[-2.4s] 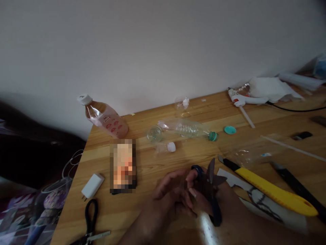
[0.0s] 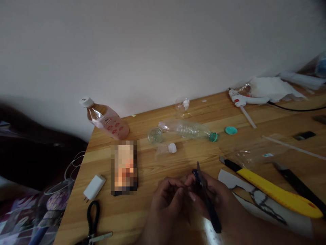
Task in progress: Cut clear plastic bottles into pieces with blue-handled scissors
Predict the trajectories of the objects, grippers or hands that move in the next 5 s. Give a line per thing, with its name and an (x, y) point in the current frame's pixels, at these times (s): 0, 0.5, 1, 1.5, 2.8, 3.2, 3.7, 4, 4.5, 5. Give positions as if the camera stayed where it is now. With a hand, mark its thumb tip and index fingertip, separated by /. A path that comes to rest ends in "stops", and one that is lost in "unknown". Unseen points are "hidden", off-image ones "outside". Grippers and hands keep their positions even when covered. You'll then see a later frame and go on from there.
blue-handled scissors: (205, 191) (207, 190) (197, 187) hidden (223, 208) (217, 196) (212, 191) (199, 190) stops
small clear plastic piece: (183, 186) (182, 182) (178, 181) (174, 177) (180, 181) (179, 179) (179, 181) (175, 176) (176, 176) (179, 176)
left hand: (186, 188)/(183, 190) (183, 185)/(184, 192) (173, 181)/(175, 184) (169, 178)/(172, 177) (173, 178)/(173, 178) (174, 179)/(173, 178) (172, 179)/(172, 176) (167, 175)/(166, 175) (170, 175)/(168, 175) (174, 178)/(173, 178)
right hand: (186, 202)/(188, 189) (187, 192)/(188, 187) (198, 199)/(194, 182) unknown

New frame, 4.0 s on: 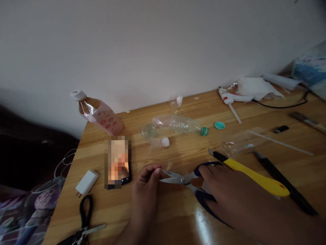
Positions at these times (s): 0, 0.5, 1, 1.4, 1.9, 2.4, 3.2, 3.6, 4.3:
small clear plastic piece: (167, 168) (167, 167) (171, 168) (170, 167) (173, 171) (174, 170) (174, 172) (176, 176) (173, 173)
left hand: (160, 167)/(159, 167) (162, 166)/(160, 167) (166, 169)/(165, 170) (164, 169)/(164, 171) (170, 173)/(170, 176) (169, 171)/(169, 174) (172, 172)/(171, 175) (173, 175)/(173, 179) (167, 170)/(168, 173)
right hand: (208, 190)/(202, 185) (208, 185)/(202, 180) (207, 184)/(203, 180) (203, 184)/(200, 178) (208, 183)/(202, 176) (212, 182)/(203, 175) (207, 188)/(204, 178) (211, 194)/(210, 184) (209, 185)/(207, 182)

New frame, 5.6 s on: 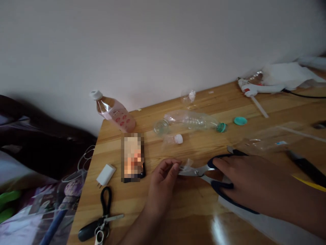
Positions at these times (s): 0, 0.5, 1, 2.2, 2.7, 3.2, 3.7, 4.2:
blue-handled scissors: (202, 172) (197, 167) (195, 167) (193, 168) (193, 167) (195, 166) (197, 167) (198, 171)
small clear plastic piece: (185, 165) (180, 159) (180, 160) (180, 160) (179, 160) (180, 159) (183, 159) (184, 162)
left hand: (177, 163)/(179, 164) (169, 163)/(171, 160) (178, 169)/(176, 166) (179, 166)/(178, 170) (180, 166)/(177, 168) (175, 165)/(178, 165) (177, 165)/(178, 167) (177, 169)/(181, 172)
right hand: (219, 178)/(220, 177) (209, 171)/(208, 170) (209, 171)/(206, 168) (209, 173)/(206, 169) (208, 172)/(206, 169) (209, 170)/(206, 167) (210, 170)/(210, 169) (212, 172)/(209, 169)

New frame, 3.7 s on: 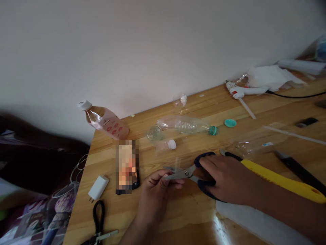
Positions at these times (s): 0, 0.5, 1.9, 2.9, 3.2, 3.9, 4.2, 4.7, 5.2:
small clear plastic piece: (176, 167) (177, 171) (174, 167) (179, 173) (177, 169) stops
left hand: (170, 174)/(172, 175) (170, 179)/(175, 181) (174, 179)/(172, 176) (174, 180)/(174, 184) (176, 178)/(174, 176) (170, 173)/(170, 171) stops
right hand: (205, 176)/(204, 175) (207, 178)/(203, 174) (204, 182)/(202, 175) (207, 182)/(205, 174) (208, 180)/(206, 173) (205, 185)/(202, 177) stops

